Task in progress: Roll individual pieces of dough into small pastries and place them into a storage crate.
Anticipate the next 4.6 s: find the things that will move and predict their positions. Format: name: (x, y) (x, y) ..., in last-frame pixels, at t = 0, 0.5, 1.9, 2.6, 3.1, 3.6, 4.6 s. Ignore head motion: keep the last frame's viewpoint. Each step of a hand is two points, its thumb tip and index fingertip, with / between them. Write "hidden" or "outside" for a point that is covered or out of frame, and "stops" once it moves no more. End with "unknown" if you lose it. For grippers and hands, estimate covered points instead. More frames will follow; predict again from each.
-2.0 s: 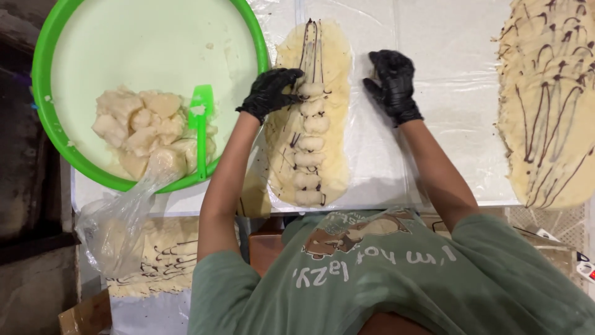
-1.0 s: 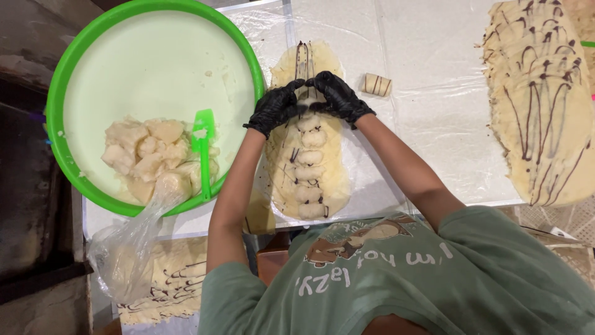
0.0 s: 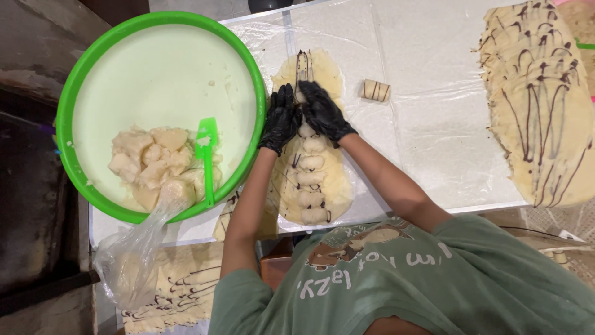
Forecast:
chocolate-striped filled dough piece: (301, 96) (305, 98) (314, 97) (304, 80) (305, 79) (310, 72) (307, 80)
left hand: (301, 108)/(290, 84) (304, 110)/(293, 86) (301, 94)/(306, 82) (299, 67)/(290, 56) (295, 70)/(287, 57) (302, 57)/(288, 52) (294, 50)/(288, 58)
right hand: (301, 103)/(302, 83) (307, 110)/(315, 82) (329, 87)/(338, 88) (302, 94)/(299, 84) (300, 97)/(292, 92) (316, 91)/(310, 80) (305, 99)/(302, 84)

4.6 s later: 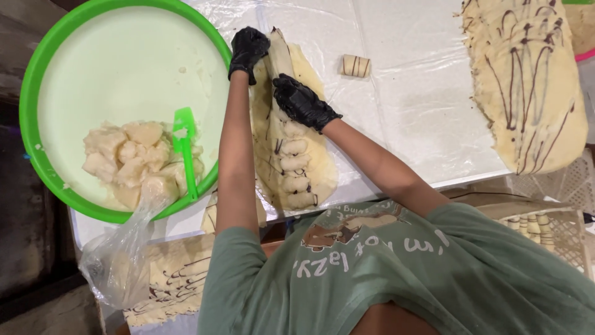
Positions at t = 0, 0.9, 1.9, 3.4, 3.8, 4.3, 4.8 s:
chocolate-striped rolled pastry: (355, 66) (355, 66) (355, 66) (388, 76) (424, 133) (407, 138) (412, 138)
chocolate-striped filled dough piece: (282, 71) (277, 71) (274, 48) (378, 115) (407, 154) (408, 154) (414, 153)
left hand: (266, 39)/(260, 48) (270, 67)/(267, 53) (266, 59)/(262, 41) (381, 120)/(385, 109) (407, 164)/(416, 141) (399, 144)/(395, 123) (415, 161)/(414, 131)
right hand: (280, 93)/(276, 76) (280, 84)/(272, 67) (277, 43)/(280, 41) (401, 75)/(392, 68) (437, 143)/(433, 122) (423, 153)/(415, 130) (423, 160)/(422, 128)

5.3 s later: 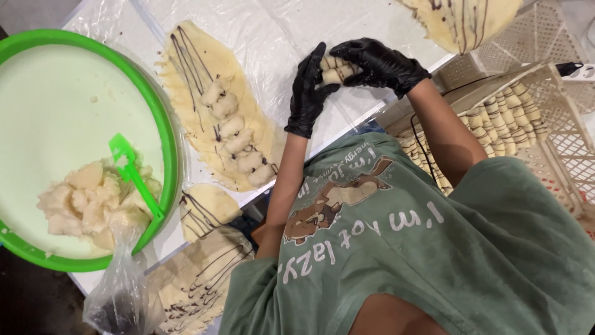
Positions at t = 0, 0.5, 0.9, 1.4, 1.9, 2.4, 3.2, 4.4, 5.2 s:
chocolate-striped filled dough piece: (338, 74) (333, 76) (344, 73) (508, 180) hidden hidden hidden hidden hidden
chocolate-striped filled dough piece: (213, 94) (213, 94) (213, 94) (213, 94) (213, 94) (213, 94) hidden (189, 81) (177, 84)
left hand: (341, 81)/(323, 47) (340, 87)/(333, 57) (345, 90)/(340, 43) (393, 91)/(407, 59) (390, 95)/(401, 71) (379, 81)/(383, 72) (232, 81)/(226, 61) (171, 87)/(151, 71) (170, 92)/(148, 80)
right hand: (342, 82)/(329, 55) (327, 71)/(327, 66) (348, 88)/(341, 47) (497, 181)/(512, 177) (505, 175)/(502, 176) (466, 176)/(485, 170) (506, 122)/(528, 119) (188, 92)/(170, 69) (178, 95)/(162, 77)

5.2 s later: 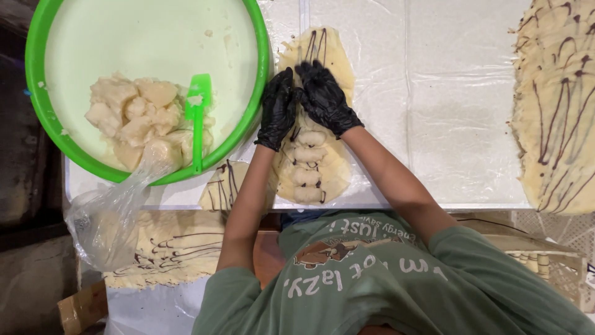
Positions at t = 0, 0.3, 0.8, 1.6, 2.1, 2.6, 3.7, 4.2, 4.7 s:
chocolate-striped filled dough piece: (301, 84) (312, 76) (315, 79) (317, 80) (328, 82) (322, 74) (322, 72) (319, 74) (317, 77)
left hand: (297, 89)/(289, 69) (307, 89)/(303, 69) (310, 94)/(304, 74) (298, 84)/(292, 72) (323, 89)/(324, 76) (314, 77)/(316, 59) (322, 44)/(316, 31) (315, 54)/(310, 34) (309, 52)/(305, 32)
right hand: (296, 93)/(296, 71) (307, 92)/(313, 70) (311, 96)/(325, 67) (341, 93)/(345, 74) (339, 87)/(343, 72) (318, 57)/(334, 66) (318, 79)/(309, 72) (310, 95)/(304, 89) (316, 86)/(312, 72)

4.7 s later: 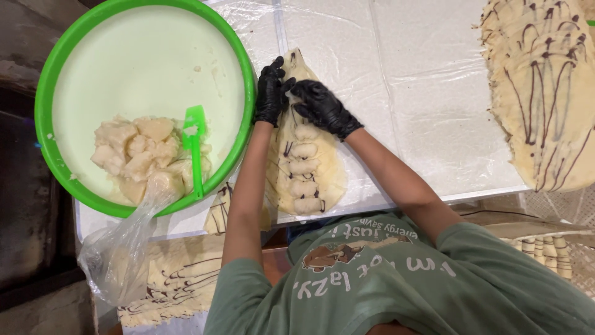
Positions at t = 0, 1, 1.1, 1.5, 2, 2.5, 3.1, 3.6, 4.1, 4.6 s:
chocolate-striped filled dough piece: (294, 94) (297, 93) (299, 94) (297, 95) (293, 75) (292, 66) (291, 55) (365, 73) (476, 190) (534, 314)
left hand: (287, 73)/(281, 56) (287, 97)/(287, 80) (289, 106)/(290, 85) (289, 109)/(289, 82) (284, 81)/(277, 68) (289, 69)/(283, 54) (294, 53)/(289, 34) (350, 53)/(349, 60) (486, 188)/(488, 175) (532, 266)/(549, 260)
right hand: (296, 103)/(291, 90) (308, 98)/(309, 74) (310, 95)/(314, 71) (298, 105)/(292, 86) (299, 77)/(302, 60) (295, 72)/(292, 55) (293, 55)/(290, 36) (373, 53)/(373, 46) (486, 188)/(488, 177) (537, 312)/(541, 308)

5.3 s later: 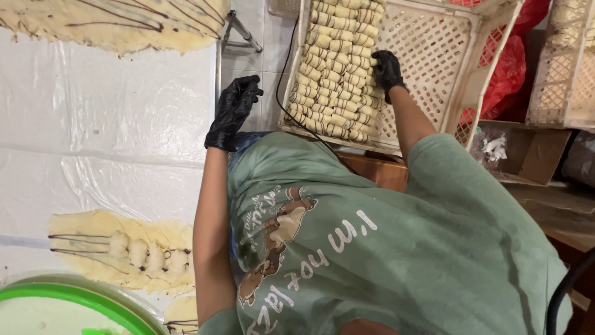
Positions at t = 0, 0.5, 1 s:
left hand: (253, 86)/(257, 77) (252, 89)/(255, 75) (221, 131)/(223, 112)
right hand: (380, 65)/(373, 51) (368, 60)/(370, 50) (373, 60)/(370, 55)

